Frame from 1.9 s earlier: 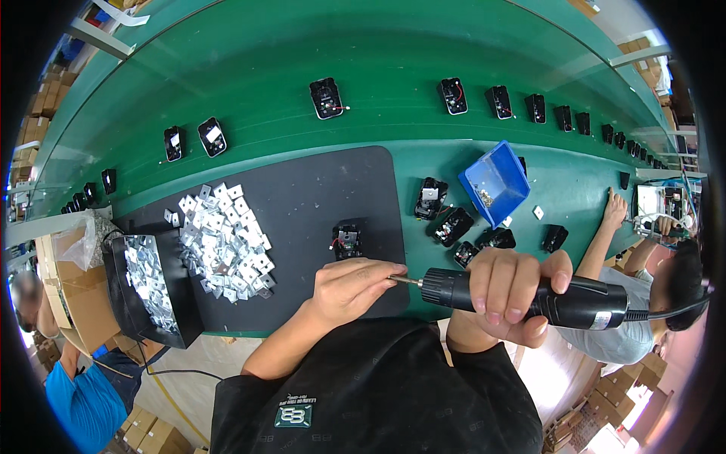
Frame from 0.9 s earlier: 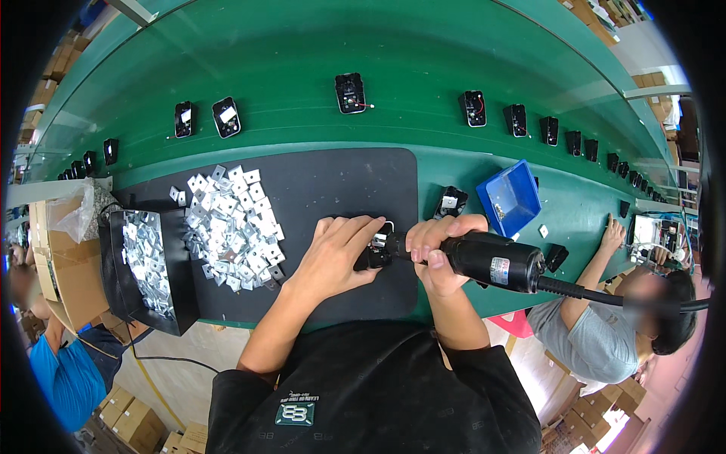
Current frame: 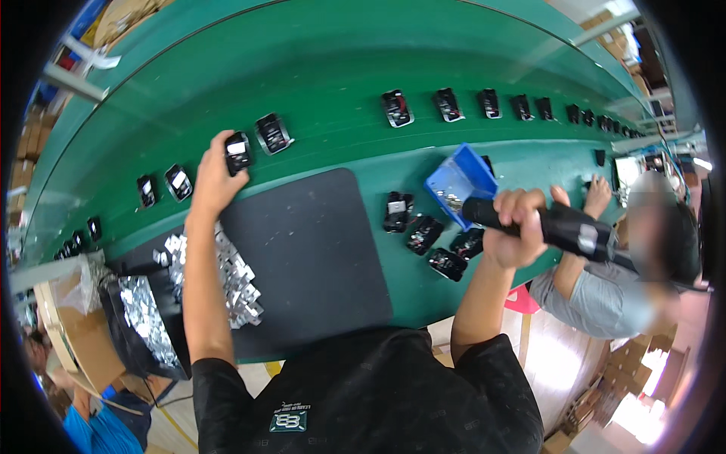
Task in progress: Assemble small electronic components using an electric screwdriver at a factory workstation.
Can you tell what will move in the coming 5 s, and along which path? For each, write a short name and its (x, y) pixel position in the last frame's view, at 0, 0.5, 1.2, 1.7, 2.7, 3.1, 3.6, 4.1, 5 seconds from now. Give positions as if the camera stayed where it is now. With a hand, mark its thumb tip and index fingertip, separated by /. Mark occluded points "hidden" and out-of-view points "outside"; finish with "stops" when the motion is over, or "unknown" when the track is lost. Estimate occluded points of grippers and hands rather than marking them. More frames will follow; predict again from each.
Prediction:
black electric screwdriver: (539, 225) (510, 186) (535, 227) (528, 240) (528, 250) (527, 255) (496, 274) (466, 310) (430, 281)
black plastic electronics housing: (237, 152) (221, 158) (190, 170) stops
black plastic electronics housing: (272, 133) (271, 136) (304, 259) (310, 263) (310, 263) (310, 263) (310, 263) (310, 263) (316, 261)
small square metal plate: hidden hidden hidden hidden (278, 271) (303, 267) (305, 259) (305, 259) (313, 259)
left hand: (242, 175)/(233, 133) (273, 149)/(271, 112) (299, 272)/(302, 224) (230, 283)/(221, 266) (279, 283)/(272, 276) (300, 272)/(296, 265) (296, 274)/(289, 252) (356, 299)/(350, 284) (319, 287)/(306, 236)
right hand: (534, 221)/(560, 187) (489, 169)/(511, 154) (537, 220)/(561, 194) (540, 236)/(564, 203) (537, 243)/(562, 210) (535, 250)/(562, 216) (515, 283)/(543, 236) (481, 343)/(509, 281) (417, 299)/(436, 245)

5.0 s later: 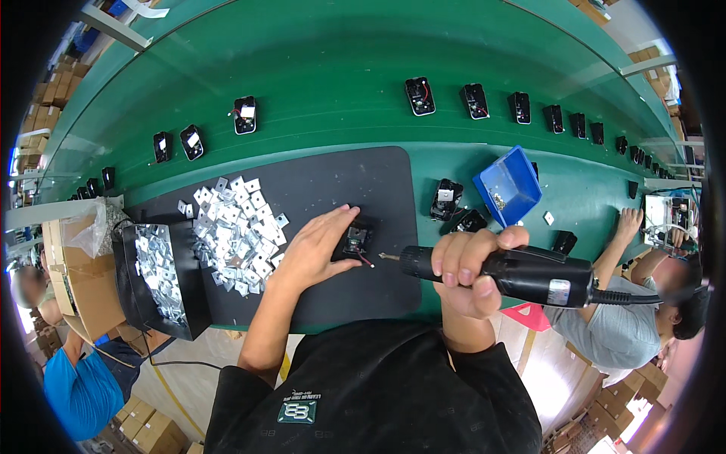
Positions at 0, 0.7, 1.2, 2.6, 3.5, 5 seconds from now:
black electric screwdriver: (499, 271) (468, 244) (468, 242) (466, 237) (556, 202) (586, 253)
black plastic electronics housing: (355, 238) (367, 241) (366, 238) (370, 233) (290, 113) (290, 113)
black plastic electronics housing: (420, 96) (420, 96) (420, 96) (420, 96) (398, 97) (362, 213)
small square metal plate: (356, 235) (367, 235) (366, 233) (369, 230) (291, 109) (291, 109)
left hand: (355, 265)/(355, 210) (375, 261)/(365, 209) (378, 260)/(364, 209) (374, 257)/(368, 208) (382, 118)/(377, 86) (263, 243)/(271, 229)
right hand: (485, 288)/(508, 237) (415, 241)/(446, 216) (415, 244)/(442, 220) (419, 262)/(439, 216) (537, 185)/(559, 175) (588, 253)/(606, 222)

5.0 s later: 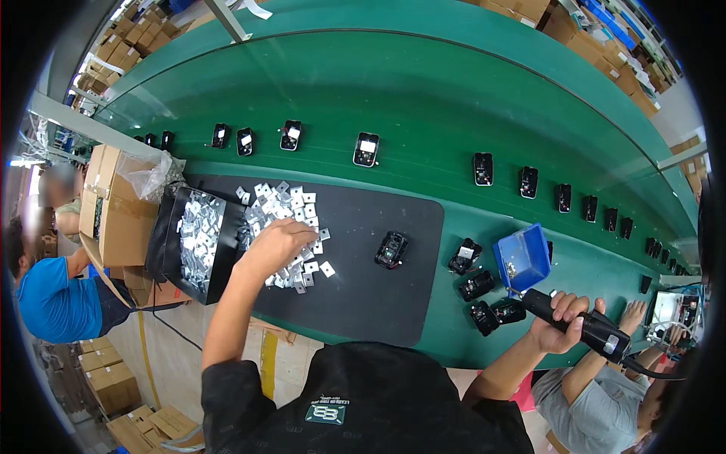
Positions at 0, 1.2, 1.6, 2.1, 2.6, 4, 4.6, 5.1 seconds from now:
black electric screwdriver: (576, 323) (563, 350) (554, 328) (518, 310) (506, 303) (487, 310) (475, 282) (460, 285)
black plastic electronics housing: (392, 249) (392, 249) (395, 248) (394, 259) (396, 263) (394, 253) (398, 268) (399, 264)
small square metal plate: hidden (384, 252) (395, 246) (395, 252) (395, 259) (394, 256) (401, 262) (401, 258)
left hand: (302, 246)/(314, 237) (376, 258)/(375, 250) (394, 247)/(395, 233) (390, 264)/(394, 242) (387, 264)/(393, 241) (408, 305)/(409, 278) (401, 288)/(407, 245) (400, 285)/(410, 245)
right hand: (577, 323)/(600, 298) (565, 353)/(595, 328) (555, 335)/(582, 305) (506, 319)/(535, 285) (491, 314)/(518, 281) (479, 329)/(504, 289) (436, 273)/(463, 257) (416, 275)/(443, 264)

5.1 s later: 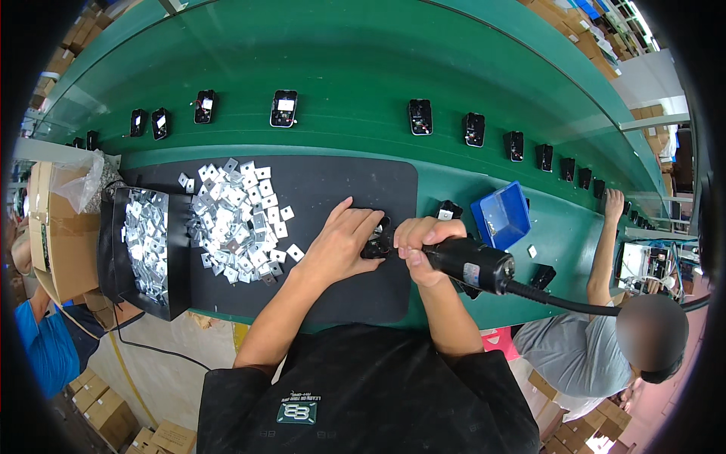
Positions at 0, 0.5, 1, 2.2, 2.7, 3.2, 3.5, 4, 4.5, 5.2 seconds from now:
black electric screwdriver: (456, 257) (565, 273) (551, 248) (557, 264) (556, 277) (555, 293) (552, 292) (547, 291) (540, 291) (536, 294)
black plastic electronics housing: (375, 237) (379, 154) hidden (359, 122) stops
black plastic electronics housing: (421, 117) (421, 117) (421, 117) (421, 117) (421, 117) (380, 232) (381, 237) (376, 238) stops
small square metal plate: (377, 230) (378, 149) hidden (358, 118) stops
small square metal plate: (295, 252) (295, 252) (295, 252) (297, 249) (370, 236) (370, 229) (373, 237) (368, 243) (371, 237) (373, 244)
left hand: (377, 258)/(383, 214) (367, 177)/(369, 132) (398, 136)/(407, 87) (291, 257)/(289, 247) (363, 242)/(364, 233) (368, 235)/(376, 215) (368, 244)/(375, 221) (365, 243)/(378, 222) (370, 240)/(379, 222) (367, 238)/(375, 219)
right hand: (405, 250)/(434, 236) (553, 265)/(582, 240) (543, 229)/(561, 225) (561, 254)/(582, 244) (557, 268)/(580, 255) (557, 296)/(588, 273) (554, 302)/(585, 274) (550, 302)/(581, 270) (544, 306)/(571, 266) unknown

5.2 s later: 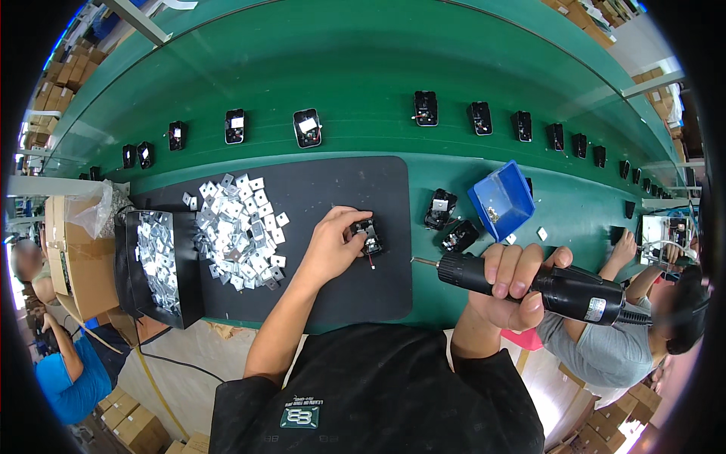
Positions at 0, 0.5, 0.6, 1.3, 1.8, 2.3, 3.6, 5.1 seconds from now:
black electric screwdriver: (530, 281) (526, 284) (524, 284) (524, 310) (521, 306) (476, 263) (460, 250) (552, 208)
left hand: (363, 237)/(369, 217) (360, 241)/(372, 219) (361, 242)/(372, 217) (399, 285)/(401, 274) (400, 290)/(394, 271) (372, 269)/(358, 219) (390, 258)/(375, 214) (375, 130)/(383, 77)

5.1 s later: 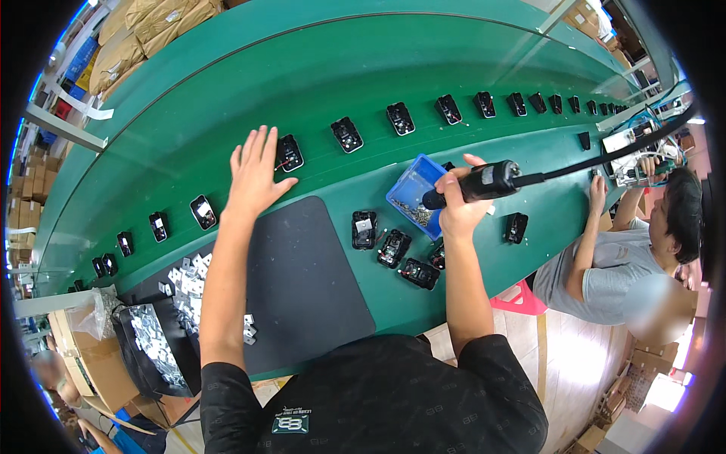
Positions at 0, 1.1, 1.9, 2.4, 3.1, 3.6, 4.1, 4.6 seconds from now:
black electric screwdriver: (472, 185) (491, 208) (507, 219) (500, 226) (494, 230) (445, 274) (411, 296) (418, 296)
small square metal plate: hidden hidden (253, 288) (272, 278) (302, 261) (296, 261) stops
left hand: (287, 179)/(275, 130) (245, 307)/(231, 303) (252, 298)/(250, 296) (295, 276)/(290, 271) (300, 266)/(295, 258) (314, 296)/(303, 279) (334, 315)/(333, 304) (330, 320)/(333, 310)
right hand: (449, 176)/(468, 157) (485, 194)/(502, 167) (506, 206)/(523, 180) (498, 214)/(515, 184) (491, 228)/(508, 192) (464, 292)/(476, 239) (431, 316)/(439, 265) (445, 313)/(447, 259)

